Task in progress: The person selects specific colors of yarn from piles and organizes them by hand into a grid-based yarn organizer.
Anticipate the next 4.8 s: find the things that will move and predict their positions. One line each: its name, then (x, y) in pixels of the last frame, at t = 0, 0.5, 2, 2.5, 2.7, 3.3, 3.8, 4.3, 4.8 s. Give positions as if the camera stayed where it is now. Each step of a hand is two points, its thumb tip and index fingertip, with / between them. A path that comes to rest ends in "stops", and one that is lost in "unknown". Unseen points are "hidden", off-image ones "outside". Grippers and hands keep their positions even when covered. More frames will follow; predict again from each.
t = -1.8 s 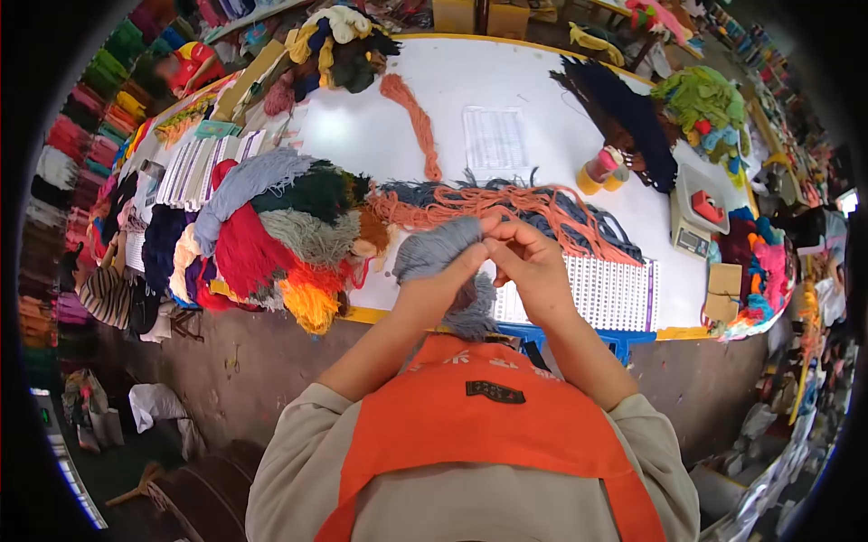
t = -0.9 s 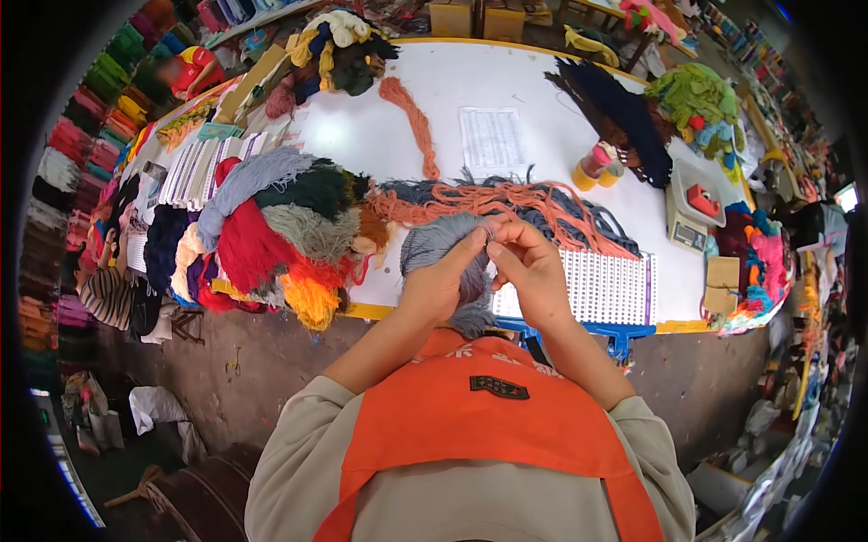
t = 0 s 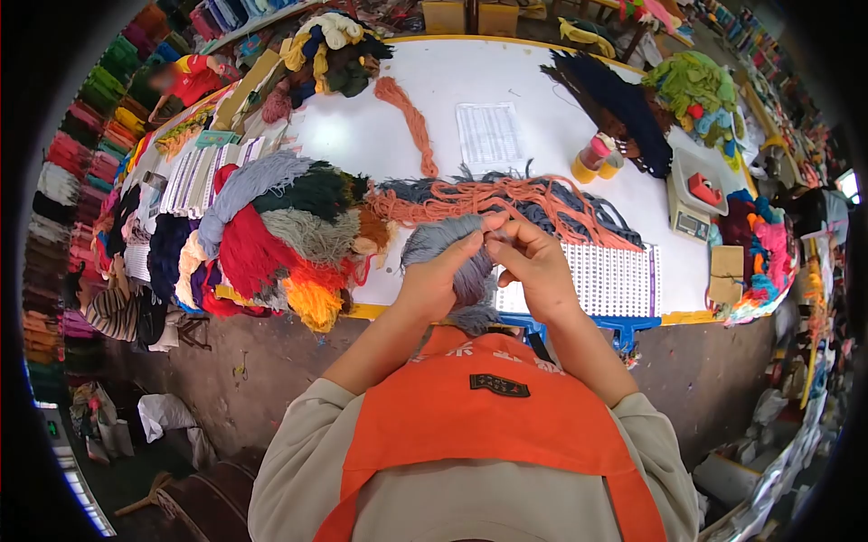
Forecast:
thick grey-blue yarn bundle: (445, 248) (442, 240) (405, 252) (397, 254) (359, 270) (426, 253) (431, 253) (430, 260) (419, 220)
thin bunch of grey-blue yarn strands: hidden hidden hidden (565, 263) (605, 287) (573, 246) (573, 242) (559, 255) (451, 225)
left hand: (472, 235)/(497, 221) (456, 221)/(488, 214) (428, 243)/(447, 232) (304, 211)/(307, 212) (248, 225)/(254, 224) (496, 249)/(495, 247) (495, 259)/(491, 258) (490, 260)/(486, 263) (409, 192)/(413, 194)
right hand: (491, 247)/(491, 240) (501, 228)/(497, 225) (465, 233)/(462, 236) (651, 245)/(650, 248) (692, 269)/(690, 266) (511, 232)/(511, 232) (511, 233)/(513, 230) (507, 242)/(510, 237) (500, 242)/(506, 235)

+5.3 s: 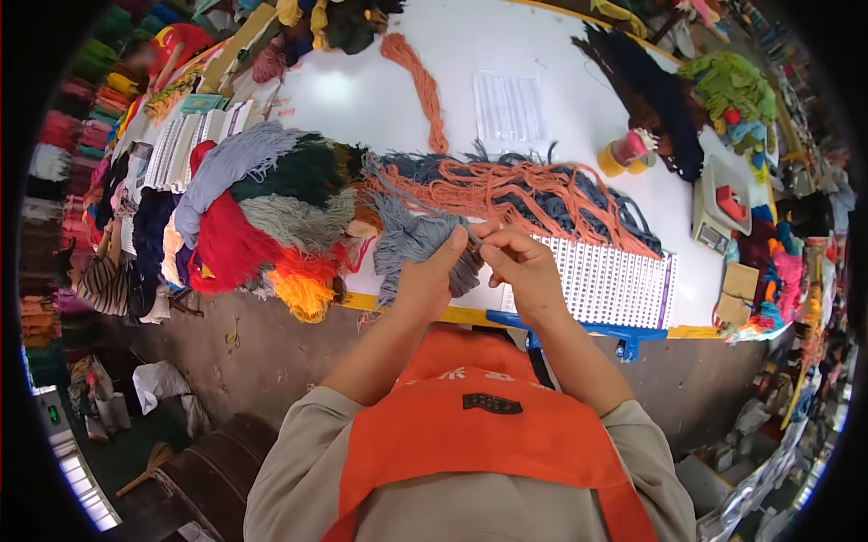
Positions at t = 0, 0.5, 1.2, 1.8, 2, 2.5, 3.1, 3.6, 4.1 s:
thick grey-blue yarn bundle: (418, 243) (397, 275) (406, 294) (412, 297) (413, 293) (416, 298) (426, 287) (413, 263) (353, 246)
thin bunch of grey-blue yarn strands: hidden hidden hidden hidden hidden hidden hidden (560, 265) (669, 309)
left hand: (464, 234)/(483, 227) (452, 266)/(470, 259) (467, 294)/(478, 279) (472, 292)/(487, 279) (473, 291)/(484, 279) (456, 280)/(484, 273) (475, 278)/(496, 266) (364, 216)/(379, 229) (224, 195)/(236, 186)
right hand: (487, 249)/(482, 243) (479, 281)/(474, 277) (489, 296)/(485, 292) (494, 293)/(489, 292) (487, 296)/(483, 293) (499, 285)/(494, 283) (496, 284)/(494, 269) (631, 248)/(628, 250) (737, 303)/(739, 306)

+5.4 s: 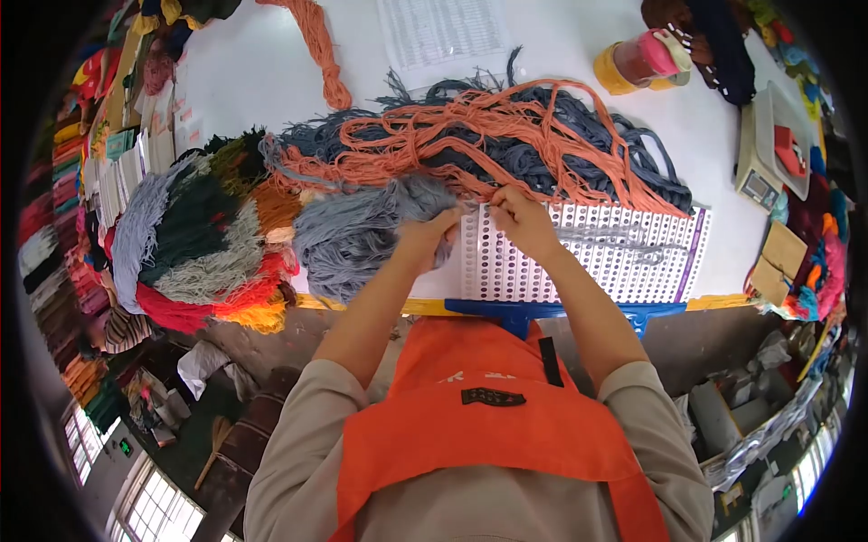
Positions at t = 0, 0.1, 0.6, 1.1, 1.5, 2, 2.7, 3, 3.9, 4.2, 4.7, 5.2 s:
thick grey-blue yarn bundle: (369, 228) (375, 230) (350, 242) (280, 345) (273, 413) (282, 480) (286, 491) (288, 482) (286, 485) (289, 477) (287, 463) (289, 288)
thin bunch of grey-blue yarn strands: (604, 240) (603, 241) (410, 202) (333, 274) hidden hidden hidden hidden hidden hidden hidden hidden
thin bunch of grey-blue yarn strands: hidden hidden hidden hidden hidden hidden hidden hidden hidden hidden (361, 480) (647, 231)
left hand: (459, 209)/(465, 215) (465, 214)/(473, 219) (318, 198)/(314, 209) (335, 352)/(265, 283) (303, 430)/(331, 382) (292, 497)/(329, 482) (311, 511)/(333, 505) (296, 497)/(329, 487) (299, 502)/(331, 493) (310, 494)/(339, 484) (288, 465)/(310, 462) (161, 310)/(165, 305)
right hand: (494, 212)/(498, 205) (496, 215)/(498, 208) (487, 220)/(496, 209) (479, 195)/(478, 184) (350, 406)/(345, 388) (359, 496)/(356, 485) (345, 504)/(340, 493) (360, 508)/(356, 502) (350, 500)/(348, 490) (348, 501)/(347, 493) (401, 498)/(405, 492) (770, 263)/(770, 262)

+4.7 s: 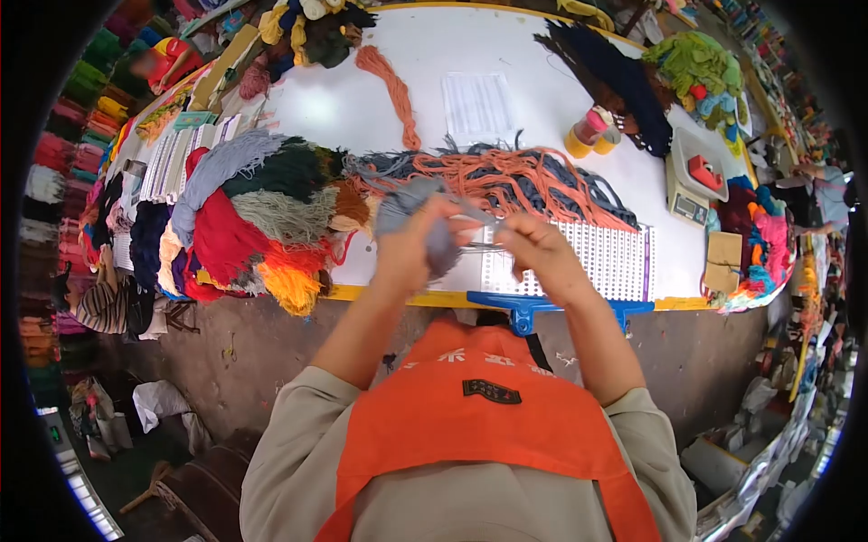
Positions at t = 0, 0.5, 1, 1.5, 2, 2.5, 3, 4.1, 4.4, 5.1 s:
thick grey-blue yarn bundle: (418, 221) (354, 245) (433, 226) (445, 221) (456, 208) (437, 208) (444, 191) (434, 235) (473, 247) (458, 245)
thin bunch of grey-blue yarn strands: (481, 221) (610, 254) (597, 226) (591, 226) (590, 223) (473, 196) (456, 174) hidden hidden hidden
left hand: (434, 200)/(446, 208) (238, 210)/(246, 208) (496, 214)/(498, 217) (511, 215)/(509, 217) (509, 209)/(514, 213) (415, 180)/(417, 185) (484, 202)/(484, 196) (463, 211)/(489, 211) (501, 234)/(526, 221) (488, 226)/(509, 218)
right hand: (510, 230)/(509, 237) (707, 244)/(707, 243) (531, 213)/(531, 212) (521, 215)/(524, 210) (523, 215)/(526, 208) (516, 220)/(521, 213) (501, 204)/(502, 190) (611, 325)/(618, 316) (522, 258)/(526, 243) (512, 239)/(507, 236)

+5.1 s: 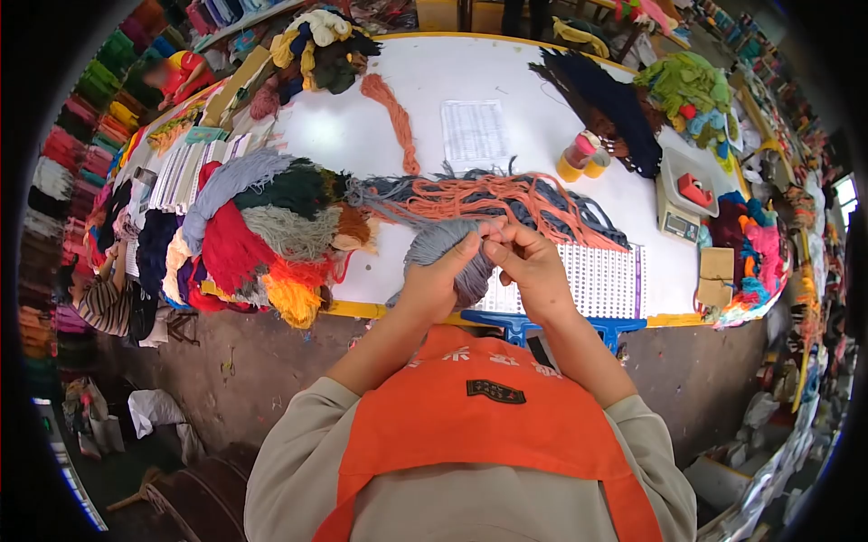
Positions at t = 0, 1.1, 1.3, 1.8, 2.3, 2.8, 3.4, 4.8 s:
thick grey-blue yarn bundle: (445, 251) (443, 244) (441, 243) (444, 243) (450, 238) (367, 253) (438, 239) (448, 235)
thin bunch of grey-blue yarn strands: hidden hidden hidden hidden (510, 241) (623, 273) (598, 243) (570, 247)
left hand: (470, 233)/(490, 227) (471, 229)/(485, 224) (465, 227)/(482, 224) (470, 227)/(487, 222) (449, 208)/(463, 213) (253, 217)/(252, 219) (506, 235)/(505, 243) (497, 241)/(490, 246)
right hand: (492, 245)/(488, 243) (495, 239)/(493, 237) (498, 234)/(497, 235) (493, 240)/(491, 234) (545, 220)/(539, 228) (723, 268)/(720, 270) (528, 235)/(529, 235) (518, 243)/(521, 236)

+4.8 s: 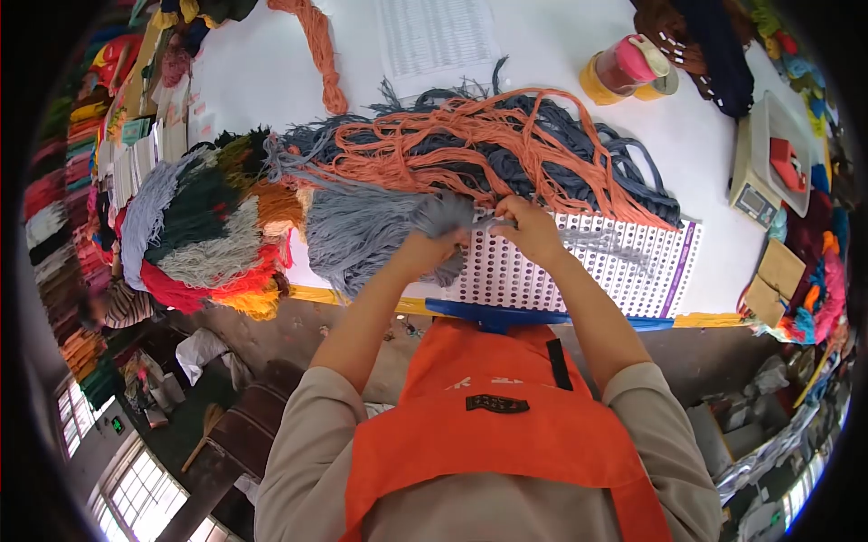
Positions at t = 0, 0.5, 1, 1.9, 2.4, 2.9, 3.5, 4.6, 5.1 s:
thick grey-blue yarn bundle: (380, 232) (362, 236) (328, 239) (286, 393) (258, 450) (254, 462) (258, 447) (277, 354) (271, 305)
thin bunch of grey-blue yarn strands: (583, 240) (433, 212) (405, 201) hidden hidden hidden hidden hidden hidden
thin bunch of grey-blue yarn strands: hidden hidden hidden hidden hidden hidden hidden (460, 370) (687, 301)
left hand: (458, 233)/(450, 233) (336, 215)/(336, 236) (265, 204)/(279, 198) (314, 395)/(345, 375) (275, 466)/(297, 456) (252, 470)/(276, 468) (272, 460)/(291, 454) (192, 321)/(195, 318) (155, 305)/(153, 284)
right hand: (495, 232)/(503, 214) (493, 226)/(504, 214) (507, 206)/(500, 180) (352, 416)/(353, 409) (310, 477)/(305, 461) (306, 486)/(300, 472) (305, 478)/(301, 464) (670, 419)/(644, 417) (799, 312)/(795, 303)

